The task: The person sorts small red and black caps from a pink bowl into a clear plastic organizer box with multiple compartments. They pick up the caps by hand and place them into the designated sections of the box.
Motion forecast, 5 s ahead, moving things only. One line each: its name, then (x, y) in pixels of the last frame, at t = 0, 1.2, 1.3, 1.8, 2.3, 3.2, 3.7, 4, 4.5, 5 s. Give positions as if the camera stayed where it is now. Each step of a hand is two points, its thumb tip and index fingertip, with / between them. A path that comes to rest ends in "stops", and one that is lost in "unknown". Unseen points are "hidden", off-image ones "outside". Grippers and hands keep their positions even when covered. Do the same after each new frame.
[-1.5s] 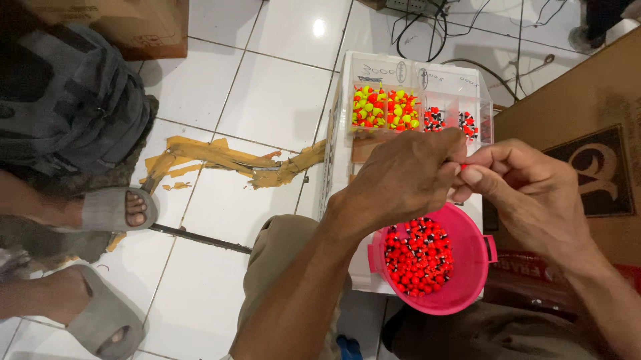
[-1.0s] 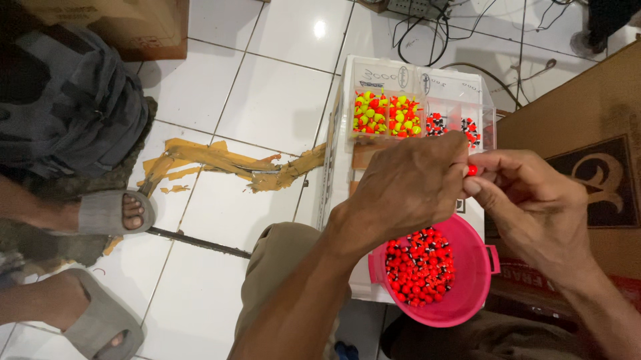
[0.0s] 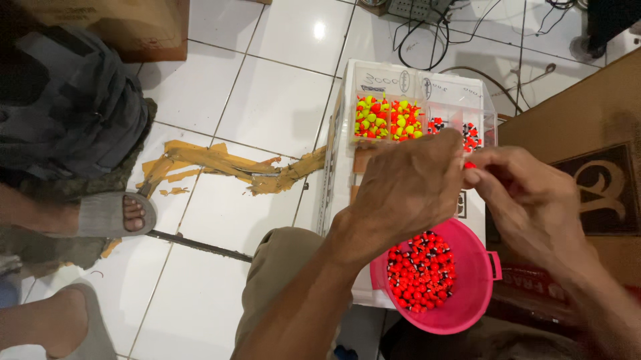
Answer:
left hand: (457, 161)/(443, 165) (444, 151)/(437, 156) (443, 155)/(441, 150) (442, 156)/(437, 153) (439, 154)/(429, 155) (419, 196)/(410, 195) (465, 202)/(456, 202) (463, 196)/(457, 196) (458, 185)/(450, 188) (436, 178)/(438, 174)
right hand: (471, 173)/(470, 168) (438, 176)/(437, 180) (447, 183)/(446, 186) (431, 251)/(387, 250) (400, 258)/(398, 257) (436, 257)/(419, 249) (485, 205)/(474, 206) (490, 196)/(479, 191) (483, 198)/(483, 187) (447, 195)/(451, 198)

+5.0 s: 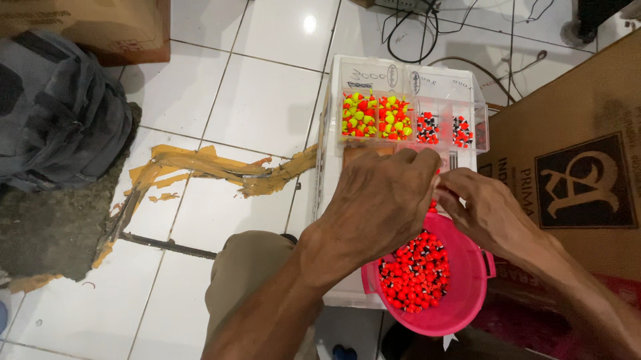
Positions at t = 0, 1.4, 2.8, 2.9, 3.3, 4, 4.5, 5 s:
left hand: (423, 182)/(425, 177) (417, 176)/(408, 186) (446, 185)/(436, 186) (444, 188)/(439, 182) (446, 184)/(443, 182) (433, 172)/(425, 169) (436, 170)/(423, 179) (430, 172)/(429, 152)
right hand: (438, 194)/(442, 197) (407, 250)/(389, 240) (460, 197)/(454, 176) (463, 194)/(458, 173) (465, 196)/(469, 161) (452, 195)/(455, 193) (454, 201)/(465, 200) (438, 203)/(449, 214)

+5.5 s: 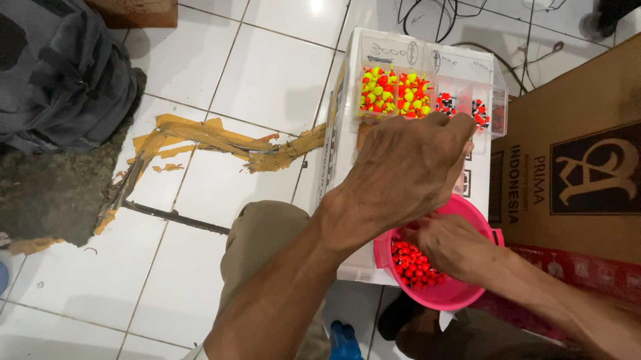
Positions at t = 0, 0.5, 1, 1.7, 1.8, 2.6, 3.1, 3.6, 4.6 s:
pink plastic bowl: (439, 251) (439, 251) (439, 251) (439, 251) (439, 251) (437, 252) (432, 301) (430, 300) (436, 264)
left hand: (459, 142)/(464, 117) (457, 141)/(439, 150) (448, 149)/(431, 158) (462, 185)/(456, 171) (460, 183)/(455, 175) (390, 222)/(401, 220) (397, 265)/(407, 258) (395, 263)/(406, 257) (405, 241)/(396, 226)
right hand: (435, 237)/(397, 236) (419, 239)/(390, 221) (423, 248)/(400, 232) (484, 185)/(473, 180) (481, 182)/(472, 181) (473, 179)/(467, 175) (460, 189)/(454, 185) (435, 195)/(434, 199) (420, 253)/(417, 259)

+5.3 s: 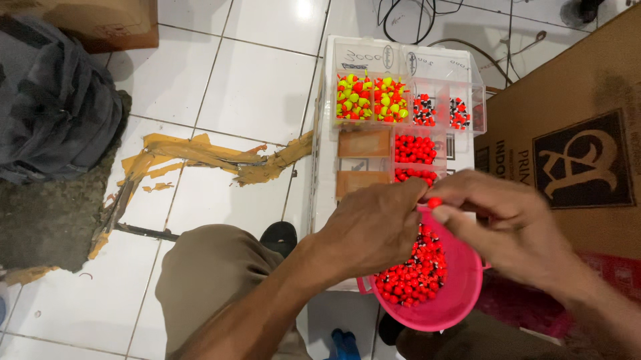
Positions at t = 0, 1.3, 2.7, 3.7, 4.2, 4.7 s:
small red cap: hidden hidden (428, 203) (435, 148) hidden hidden
left hand: (413, 214)/(410, 211) (392, 147)/(382, 164) (415, 186)/(411, 189) (401, 146)/(395, 149) (394, 153)/(391, 158) (369, 191)/(374, 195)
right hand: (436, 214)/(421, 199) (436, 138)/(438, 137) (432, 217)/(425, 210) (438, 155)/(430, 141) (420, 149)/(417, 139) (437, 245)/(460, 260)

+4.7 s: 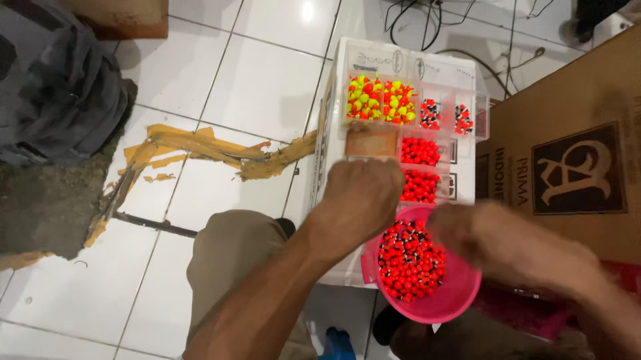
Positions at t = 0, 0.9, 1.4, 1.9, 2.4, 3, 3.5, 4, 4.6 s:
small red cap: hidden hidden hidden hidden (426, 225) (451, 183) hidden hidden hidden
left hand: (377, 187)/(382, 190) (399, 217)/(399, 218) (402, 216)/(400, 218) (401, 214)/(397, 219) (417, 214)/(409, 205) (429, 170)/(417, 200) (416, 168)/(413, 157) (416, 165)/(410, 161) (419, 169)/(411, 170)
right hand: (440, 241)/(462, 257) (434, 238)/(416, 232) (426, 247)/(419, 244) (409, 251)/(415, 259) (428, 236)/(428, 233) (454, 192)/(455, 182) (442, 185)/(434, 181) (434, 242)/(434, 254) (420, 249)/(408, 238)

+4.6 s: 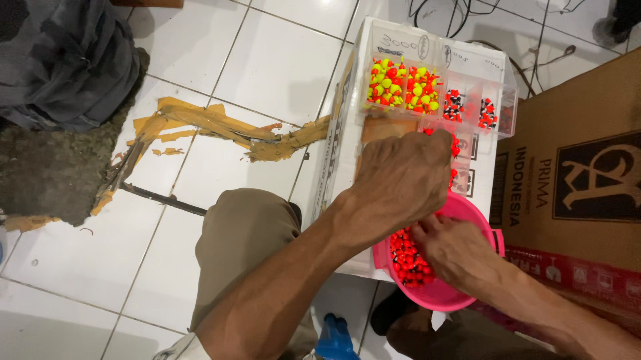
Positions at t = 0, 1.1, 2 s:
left hand: (442, 163)/(433, 163) (489, 169)/(462, 182) (468, 163)/(452, 164)
right hand: (429, 246)/(418, 234) (492, 191)/(492, 176) (469, 174)/(481, 186)

